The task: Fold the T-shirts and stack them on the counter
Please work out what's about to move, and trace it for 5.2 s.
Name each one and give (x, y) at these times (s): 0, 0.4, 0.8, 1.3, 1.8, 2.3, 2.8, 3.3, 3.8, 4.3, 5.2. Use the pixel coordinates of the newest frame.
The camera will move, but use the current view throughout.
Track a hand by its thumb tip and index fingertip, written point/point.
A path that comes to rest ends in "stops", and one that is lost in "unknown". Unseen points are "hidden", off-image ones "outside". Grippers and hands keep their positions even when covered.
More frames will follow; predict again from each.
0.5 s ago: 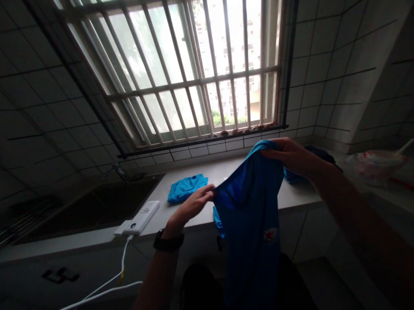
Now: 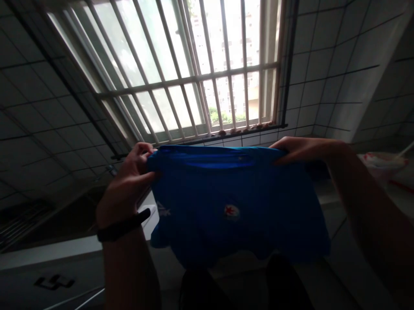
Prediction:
bright blue T-shirt with white print: (236, 202) (230, 209) (230, 210) (233, 209) (238, 210) (237, 213) (235, 212) (237, 212) (238, 211) (235, 211) (228, 211)
left hand: (165, 171)/(153, 156) (208, 181)/(212, 174) (201, 191)/(201, 191) (198, 193)/(197, 189) (190, 179)/(191, 181) (204, 189)/(202, 191) (212, 187)/(214, 182) (223, 193)/(221, 185) (223, 193)/(221, 185) (223, 193)/(221, 186) (186, 194)/(182, 198)
right hand: (282, 170)/(272, 167) (247, 178)/(246, 170) (255, 190)/(252, 184) (268, 189)/(271, 185) (256, 182)/(252, 175) (249, 182)/(246, 179) (242, 186)/(240, 177) (269, 185)/(270, 182) (279, 178)/(285, 179) (246, 190)/(241, 186) (238, 194)/(238, 187)

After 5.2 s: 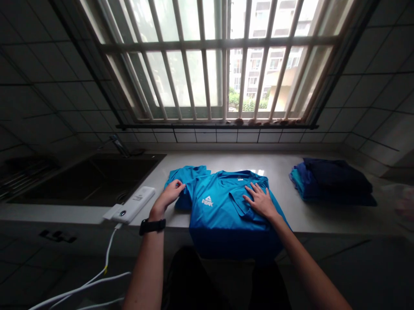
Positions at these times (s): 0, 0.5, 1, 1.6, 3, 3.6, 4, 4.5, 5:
bright blue T-shirt with white print: (230, 212) (241, 216) (243, 215) (240, 195) (239, 212) (246, 205) (242, 203) (243, 202) (239, 206)
left hand: (189, 185)/(184, 188) (232, 201)/(233, 192) (227, 195)/(224, 192) (221, 149)/(223, 145) (222, 208)/(225, 196) (231, 207)/(224, 196) (228, 218)/(227, 203) (211, 227)/(227, 216) (201, 211)/(205, 202)
right hand: (244, 196)/(245, 187) (250, 199)/(244, 187) (251, 187)/(256, 183) (248, 143)/(252, 139) (260, 229)/(260, 217) (263, 197)/(262, 189) (260, 204)/(254, 197) (253, 240)/(244, 222) (288, 223)/(273, 212)

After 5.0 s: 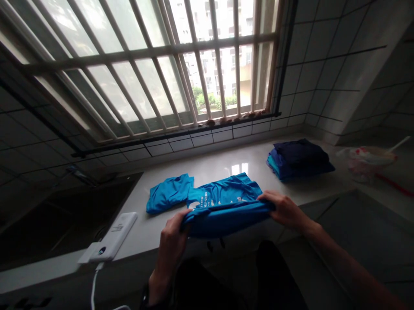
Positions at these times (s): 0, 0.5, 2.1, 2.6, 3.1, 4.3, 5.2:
bright blue T-shirt with white print: (225, 205) (227, 190) (227, 196) (177, 171) hidden (165, 188) (165, 188)
dark navy T-shirt with patterned shoulders: (300, 152) (300, 152) (300, 152) (300, 152) (300, 152) (290, 152) (297, 151)
left hand: (189, 221)/(192, 211) (210, 203)/(208, 194) (219, 202)/(208, 197) (166, 178)/(157, 170) unknown
right hand: (270, 207)/(256, 201) (240, 205)/(234, 196) (237, 204)/(241, 193) (197, 184)/(197, 170) (203, 210)/(199, 207) (291, 154)/(291, 152) (288, 162)/(292, 160)

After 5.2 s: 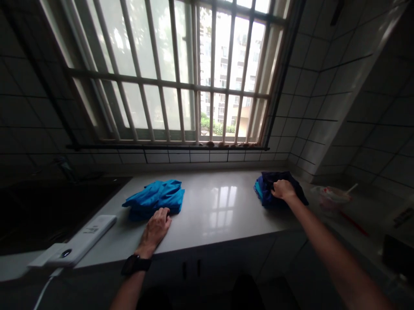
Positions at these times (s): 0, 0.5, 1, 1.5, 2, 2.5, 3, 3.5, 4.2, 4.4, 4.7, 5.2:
dark navy T-shirt with patterned shoulders: (279, 182) (279, 186) (248, 187) (199, 190) (193, 226) (199, 226) (197, 225) (205, 223) (203, 221) (203, 221) (202, 221) (206, 210)
left hand: (168, 217)/(170, 215) (165, 217)/(168, 217) (166, 216)/(167, 217) (165, 217)/(167, 217) (167, 220)/(172, 220) (168, 219)/(173, 215) (168, 221)/(174, 211) (173, 223)/(179, 212) (172, 225)/(179, 213) (171, 225)/(179, 219) (170, 225)/(178, 216) (168, 219)/(174, 213)

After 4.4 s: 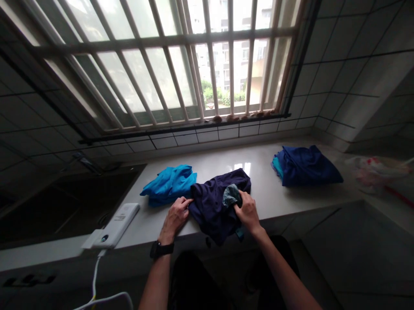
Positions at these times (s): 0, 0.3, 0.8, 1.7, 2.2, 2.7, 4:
dark navy T-shirt with patterned shoulders: (218, 203) (217, 203) (218, 199) (234, 228) (229, 198) (230, 203) (231, 204)
left hand: (188, 207)/(195, 201) (187, 207)/(194, 199) (184, 203)/(189, 196) (200, 199)/(202, 200) (187, 156)/(187, 149) (214, 202)/(212, 192) (213, 201)/(213, 193)
right hand: (237, 202)/(234, 193) (238, 206)/(235, 205) (240, 153)/(243, 160) (252, 153)/(250, 162) (249, 155)/(251, 146) (238, 196)/(238, 186) (243, 194)/(242, 195)

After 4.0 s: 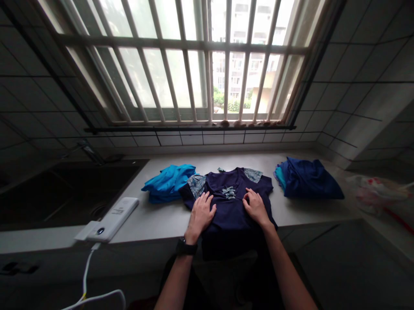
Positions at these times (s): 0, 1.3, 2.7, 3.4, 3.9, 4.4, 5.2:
dark navy T-shirt with patterned shoulders: (232, 208) (229, 211) (231, 214) (224, 215) (223, 217) (227, 215) (229, 215)
left hand: (214, 204)/(214, 196) (192, 196)/(189, 197) (215, 208)/(215, 197) stops
right hand: (244, 200)/(242, 200) (243, 208)/(239, 203) (264, 188)/(267, 193) (240, 212)/(239, 205) (242, 208)/(240, 205) (247, 200)/(247, 207) (242, 202)/(242, 191)

